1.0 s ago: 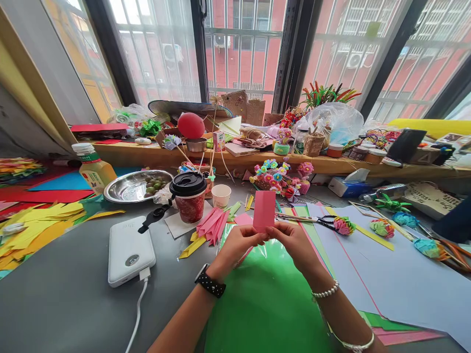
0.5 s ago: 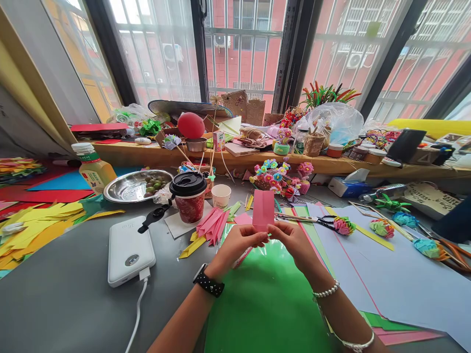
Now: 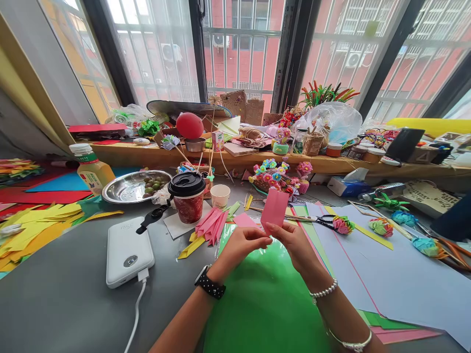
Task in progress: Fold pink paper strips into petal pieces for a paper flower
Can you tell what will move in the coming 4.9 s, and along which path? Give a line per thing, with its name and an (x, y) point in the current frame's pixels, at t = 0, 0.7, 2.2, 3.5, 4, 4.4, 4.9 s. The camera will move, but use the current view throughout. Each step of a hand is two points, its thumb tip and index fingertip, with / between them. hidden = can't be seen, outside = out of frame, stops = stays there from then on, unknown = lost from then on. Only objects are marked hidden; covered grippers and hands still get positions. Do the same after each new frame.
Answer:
pink paper piece: (274, 211) (269, 211) (262, 242) (258, 246) (256, 247) stops
left hand: (272, 241)/(272, 242) (262, 230)/(262, 236) (266, 230)/(268, 232) (257, 222)/(258, 231) (253, 220)/(251, 235) (256, 222)/(256, 232) (259, 223)/(260, 235)
right hand: (269, 225)/(265, 226) (266, 229)/(264, 234) (270, 223)/(268, 219) (268, 232)/(258, 221) (266, 238)/(254, 227) (265, 238)/(254, 228) (261, 230)/(258, 235)

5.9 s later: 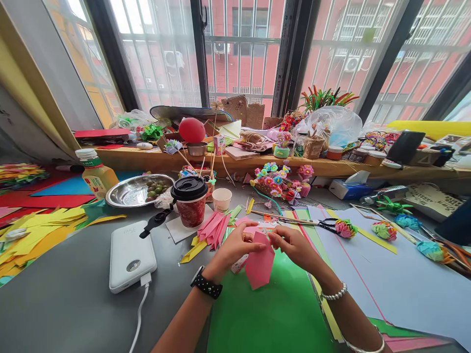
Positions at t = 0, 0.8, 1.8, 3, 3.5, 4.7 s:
pink paper piece: (260, 261) (259, 259) (257, 262) (258, 215) stops
left hand: (268, 247)/(260, 225) (267, 243)/(258, 224) (268, 252)/(262, 228) (260, 227)/(262, 227) (264, 231)/(262, 227) (268, 237)/(257, 220)
right hand: (269, 235)/(272, 249) (266, 237)/(273, 252) (266, 237)/(271, 249) (275, 227)/(272, 216) (271, 239)/(264, 236) (267, 231)/(267, 226)

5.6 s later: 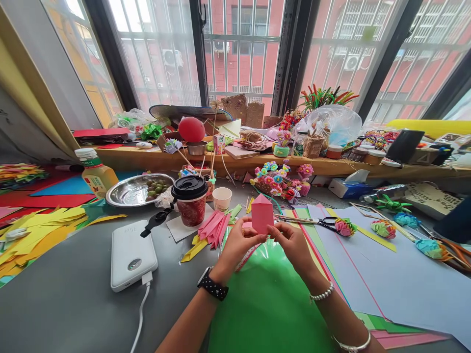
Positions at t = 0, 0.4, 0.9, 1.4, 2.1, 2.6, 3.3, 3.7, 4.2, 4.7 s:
pink paper piece: (262, 215) (265, 215) (265, 215) (263, 214) (254, 223) (254, 226) (257, 229) (259, 230) stops
right hand: (270, 227)/(269, 235) (267, 229)/(267, 236) (269, 228)/(266, 234) (267, 232)/(264, 234) (266, 234)/(265, 240) (269, 230)/(266, 232) (271, 229)/(270, 230) (275, 227)/(272, 227) (276, 230)/(271, 223) (279, 230)/(272, 223)

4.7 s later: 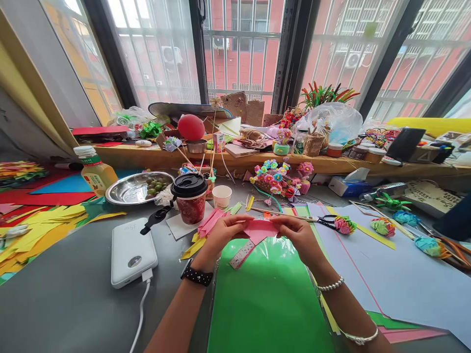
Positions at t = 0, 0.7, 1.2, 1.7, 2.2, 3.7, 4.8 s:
left hand: (251, 225)/(254, 220) (257, 226)/(257, 223) (260, 229)/(261, 227) (260, 227)/(261, 225) (259, 228)/(261, 227) (257, 228)/(262, 229) (257, 226)/(260, 230)
right hand: (278, 228)/(271, 221) (276, 229)/(268, 225) (270, 227)/(265, 229) (269, 227)/(265, 229) (269, 228)/(266, 231) (269, 230)/(267, 233) (275, 223)/(272, 229)

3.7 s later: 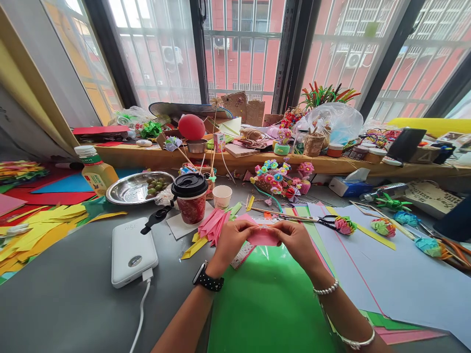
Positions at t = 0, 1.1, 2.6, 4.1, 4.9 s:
pink paper piece: (263, 235) (264, 232) (255, 223) (259, 239) (260, 240)
left hand: (258, 228)/(262, 228) (257, 226)/(260, 230) (256, 223)/(248, 211) (265, 235)/(256, 218) (267, 237)/(260, 220)

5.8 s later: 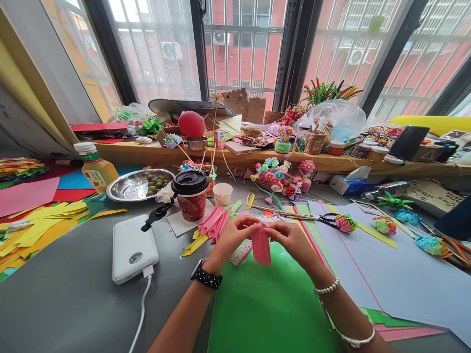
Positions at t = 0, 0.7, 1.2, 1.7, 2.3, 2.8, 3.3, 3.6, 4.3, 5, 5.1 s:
pink paper piece: (261, 244) (264, 230) (263, 228) stops
left hand: (262, 225)/(262, 222) (255, 224)/(257, 217) (252, 221)/(255, 217) (251, 223)/(255, 219) (256, 223)/(258, 220) (256, 227)/(258, 223) (257, 228)/(258, 217) (252, 224)/(255, 220) stops
right hand: (267, 229)/(261, 231) (272, 227)/(266, 223) (276, 225)/(269, 218) (277, 222)/(270, 217) (277, 223)/(268, 218) (272, 221)/(266, 221) (272, 221)/(267, 224) (272, 222)/(267, 225) (275, 224)/(269, 221) stops

